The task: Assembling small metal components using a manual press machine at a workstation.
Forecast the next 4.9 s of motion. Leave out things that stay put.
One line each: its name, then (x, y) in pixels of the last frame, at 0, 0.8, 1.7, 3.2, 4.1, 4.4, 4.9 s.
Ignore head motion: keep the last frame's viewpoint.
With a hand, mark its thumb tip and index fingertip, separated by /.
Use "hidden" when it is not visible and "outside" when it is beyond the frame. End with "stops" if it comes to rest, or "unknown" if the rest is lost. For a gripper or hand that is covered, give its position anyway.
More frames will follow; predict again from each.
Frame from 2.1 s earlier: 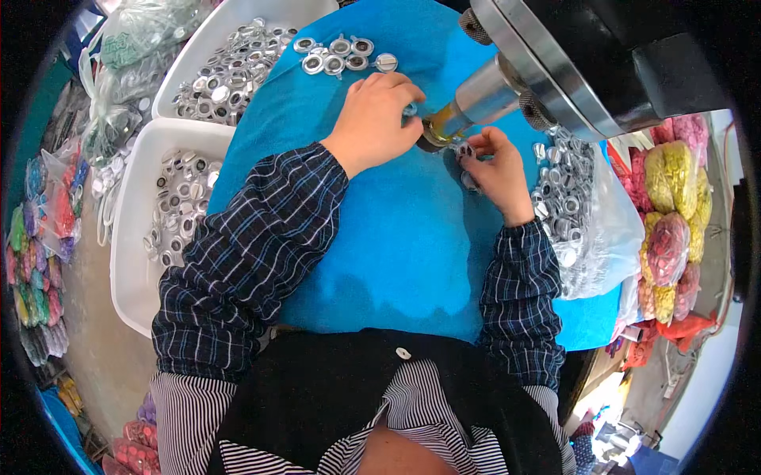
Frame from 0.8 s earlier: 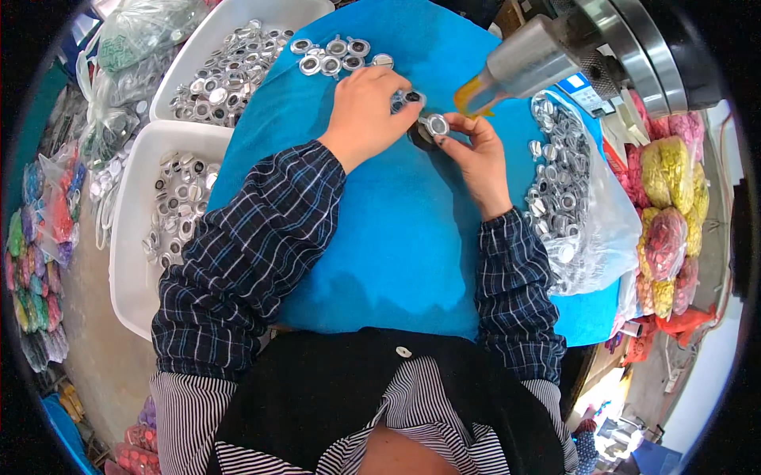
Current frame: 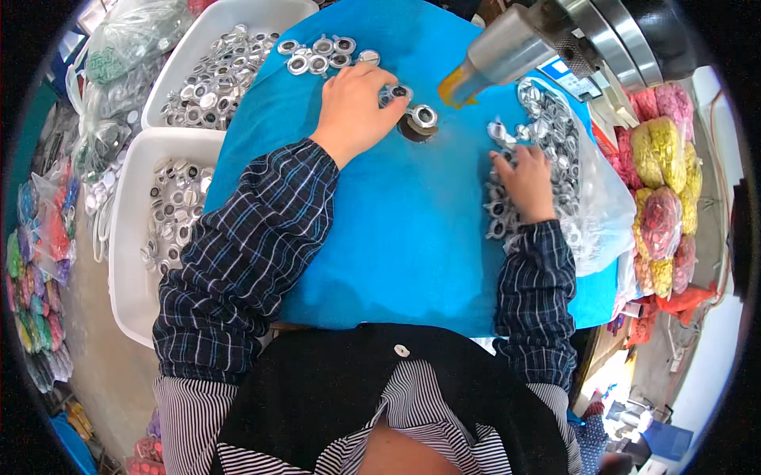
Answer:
round silver component: (423, 116) (423, 115) (394, 88) hidden hidden hidden hidden
round silver component: hidden (462, 116) (415, 114) hidden hidden hidden hidden
round silver component: hidden (371, 170) (367, 162) (409, 101) hidden hidden hidden
round silver component: hidden hidden hidden (435, 120) (416, 106) (406, 97) hidden
round silver component: hidden (434, 151) (434, 151) (434, 151) (456, 132) (430, 118) (420, 116)
round silver component: hidden (438, 176) (438, 176) (438, 176) (438, 176) (438, 176) (447, 151)
left hand: (402, 101)/(392, 87) (423, 128)/(421, 106) (397, 94)/(389, 76) (409, 107)/(403, 91) (414, 113)/(407, 95) (407, 101)/(398, 89) (408, 105)/(401, 88)
right hand: (501, 158)/(517, 153) (460, 125)/(467, 107) (377, 175)/(371, 159) (434, 132)/(443, 111) (467, 128)/(477, 123) (442, 120)/(450, 120) (451, 158)/(453, 149)

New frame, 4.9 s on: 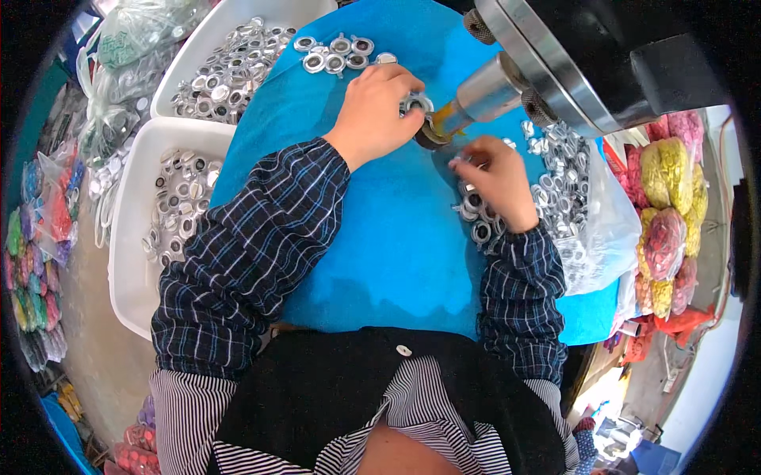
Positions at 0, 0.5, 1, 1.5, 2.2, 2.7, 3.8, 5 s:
round silver component: (435, 123) (418, 96) hidden hidden hidden hidden hidden hidden
round silver component: (459, 160) (442, 125) (437, 124) (415, 97) hidden hidden hidden hidden
round silver component: hidden hidden (468, 141) (441, 125) (420, 99) hidden hidden hidden
round silver component: hidden hidden hidden (456, 157) (445, 126) (434, 126) hidden hidden
round silver component: hidden hidden hidden hidden hidden (460, 145) (442, 123) (416, 114)
round silver component: hidden hidden hidden hidden hidden hidden (464, 160) (439, 127)
round silver component: hidden hidden hidden hidden hidden hidden (457, 175) (477, 148)
left hand: (424, 111)/(417, 93) (416, 105)/(407, 90) (432, 126)/(433, 104) (415, 106)/(410, 88) (423, 109)/(416, 95) (417, 109)/(413, 89) (437, 129)/(436, 105) (424, 120)/(423, 101)
right hand: (463, 168)/(466, 159) (456, 140)/(465, 124) (467, 148)/(483, 124) (466, 154)/(473, 125) (440, 130)/(470, 101) (465, 163)/(469, 144) (464, 174)/(475, 152) (475, 153)/(481, 144)

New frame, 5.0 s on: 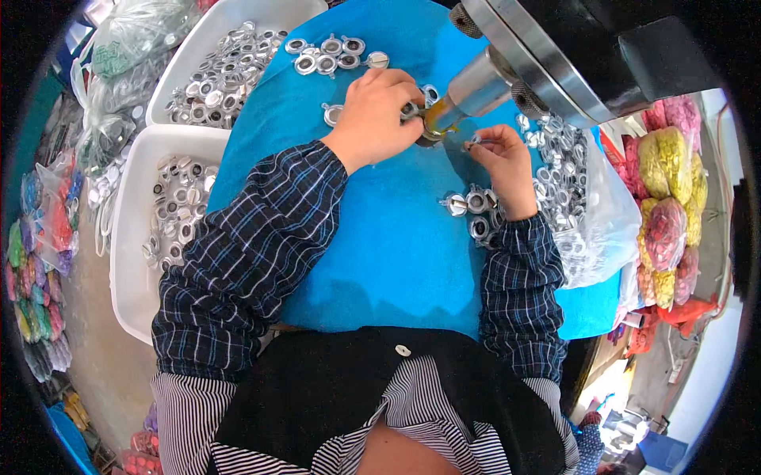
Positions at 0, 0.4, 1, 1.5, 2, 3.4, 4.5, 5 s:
round silver component: (433, 123) (411, 90) hidden hidden hidden hidden hidden hidden
round silver component: (472, 144) (444, 127) (433, 173) (434, 123) (433, 121) (425, 113) hidden hidden
round silver component: (455, 204) (455, 204) (455, 204) (455, 204) (459, 205) (460, 131) (407, 93) hidden
round silver component: hidden hidden hidden hidden hidden (469, 178) (438, 123) (425, 125)
round silver component: hidden hidden hidden hidden hidden (454, 205) (454, 205) (454, 185)
left hand: (417, 117)/(416, 99) (416, 106)/(407, 86) (427, 172)/(433, 152) (413, 144)/(420, 133) (402, 105)/(403, 96) (427, 123)/(422, 100) (410, 106)/(403, 87) (407, 102)/(400, 79)
right hand: (471, 148)/(476, 139) (452, 138)/(456, 123) (446, 171)/(446, 154) (597, 78)/(595, 75) (453, 199)/(452, 176) (463, 142)/(467, 129) (448, 135)/(452, 119) (449, 197)/(456, 175)

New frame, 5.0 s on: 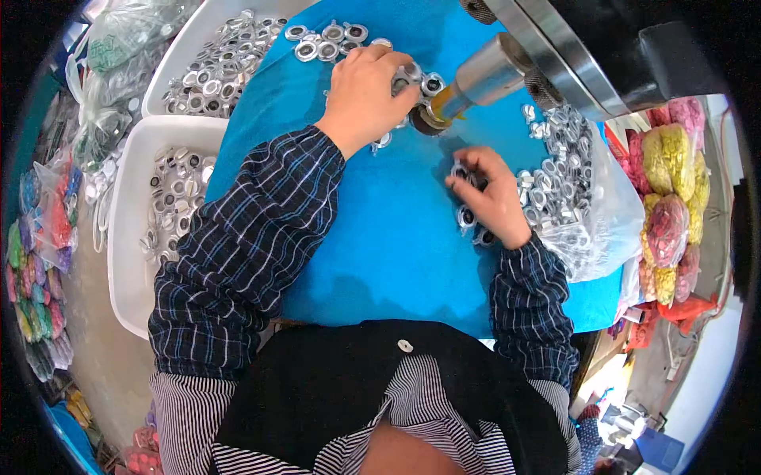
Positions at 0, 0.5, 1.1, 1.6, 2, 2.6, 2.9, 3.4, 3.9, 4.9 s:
round silver component: (429, 113) (413, 82) hidden hidden hidden hidden hidden hidden hidden hidden
round silver component: (459, 175) (445, 112) (440, 111) (412, 97) hidden hidden hidden hidden hidden hidden
round silver component: hidden hidden (460, 137) (466, 125) (443, 110) (436, 109) (416, 85) hidden hidden hidden
round silver component: hidden hidden hidden (476, 161) (473, 150) (470, 135) (444, 110) (435, 112) (413, 83) hidden
round silver component: hidden (454, 169) (454, 169) (454, 169) (454, 169) (454, 169) (454, 169) (465, 139) (439, 108) (408, 74)
left hand: (411, 90)/(404, 66) (418, 97)/(411, 75) (412, 96)/(414, 72) (419, 105)/(424, 82) (413, 91)/(409, 79) (433, 110)/(432, 92) (420, 98)/(413, 78) (428, 105)/(425, 81) (415, 96)/(408, 75) (412, 90)/(403, 70)
right hand: (453, 187)/(461, 165) (443, 119)/(473, 83) (453, 146)/(465, 115) (461, 132)/(480, 108) (438, 122)/(468, 89) (468, 145)/(483, 110) (451, 121)/(481, 88) (459, 149)/(462, 133) (454, 140)/(462, 113) (467, 160)/(481, 129)

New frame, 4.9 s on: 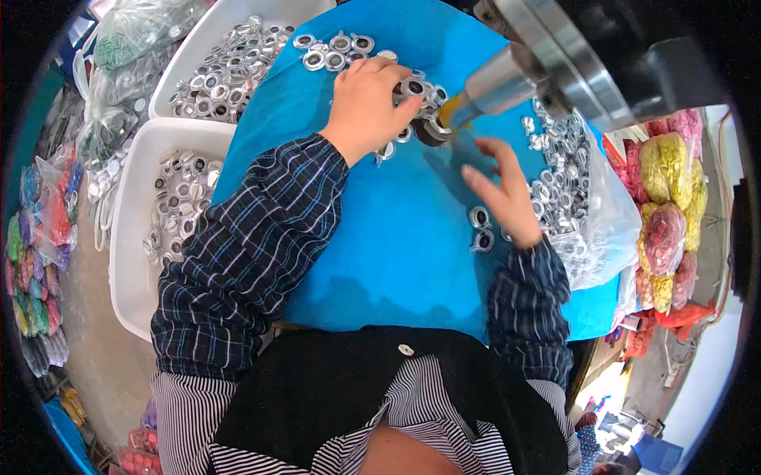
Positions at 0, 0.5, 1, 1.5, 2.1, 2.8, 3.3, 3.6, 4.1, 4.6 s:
round silver component: (438, 122) (443, 120) (417, 91) hidden hidden hidden hidden hidden hidden hidden
round silver component: (479, 217) (462, 135) (442, 121) (438, 121) (414, 93) hidden hidden hidden hidden hidden
round silver component: (483, 240) (483, 240) (483, 240) (466, 142) (436, 122) (419, 96) hidden hidden hidden hidden
round silver component: hidden hidden hidden hidden hidden (447, 121) (436, 123) (444, 122) (414, 87) hidden
round silver component: hidden hidden hidden hidden hidden hidden (486, 161) (476, 133) (436, 122) (445, 119)
left hand: (416, 102)/(408, 82) (434, 130)/(437, 106) (417, 103)/(413, 82) (435, 125)/(436, 101) (417, 103)/(410, 81) (422, 111)/(417, 87) (418, 103)/(415, 77) (434, 128)/(434, 103) (415, 101)/(405, 79) (441, 131)/(445, 107)
right hand: (468, 171)/(482, 141) (454, 142)/(475, 125) (452, 148)/(464, 116) (457, 152)/(471, 133) (513, 121)/(526, 108) (446, 131)/(455, 115) (491, 173)/(491, 159) (475, 144)/(482, 130) (511, 181)/(512, 156) (493, 153)/(495, 145)

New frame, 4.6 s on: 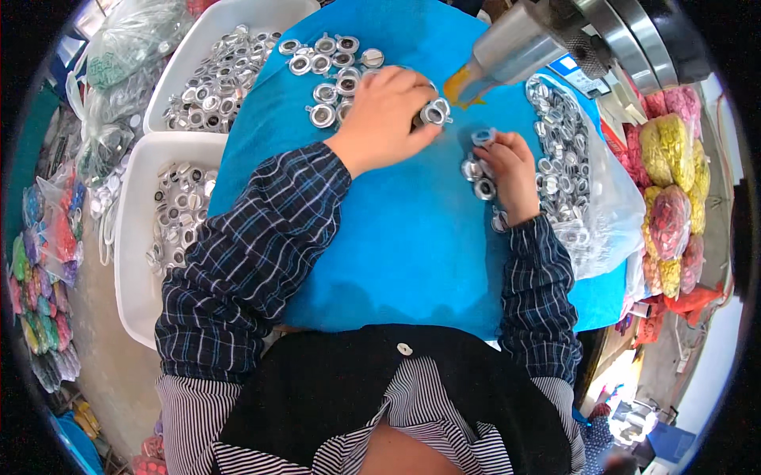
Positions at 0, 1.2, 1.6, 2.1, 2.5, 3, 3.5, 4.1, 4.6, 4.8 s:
round silver component: (483, 138) (427, 119) (417, 99) hidden hidden hidden hidden hidden hidden hidden
round silver component: hidden (450, 146) (444, 122) (430, 117) (430, 117) (407, 90) hidden hidden hidden hidden
round silver component: hidden (451, 171) (451, 171) (453, 170) (461, 133) (434, 115) (429, 115) (405, 85) hidden hidden
round silver component: hidden (467, 194) (467, 194) (467, 194) (467, 194) (467, 194) (459, 134) (425, 119) (419, 98) (411, 89)
round silver component: (501, 221) (501, 221) (501, 221) (501, 221) (501, 221) (501, 221) (501, 221) (483, 214) (442, 118) (435, 114)
left hand: (432, 126)/(434, 101) (408, 100)/(404, 76) (418, 110)/(415, 88) (405, 99)/(400, 78) (414, 110)/(412, 89) (408, 102)/(401, 81) (425, 117)/(424, 94) (407, 97)/(401, 75) (422, 110)/(415, 90) (410, 100)/(401, 83)
right hand: (488, 144)/(490, 136) (458, 156)/(464, 137) (446, 131)/(466, 102) (449, 174)/(461, 146) (466, 139)/(470, 131) (445, 132)/(454, 116) (457, 147)/(479, 110) (498, 196)/(505, 181) (442, 132)/(452, 114) (458, 144)/(465, 119)

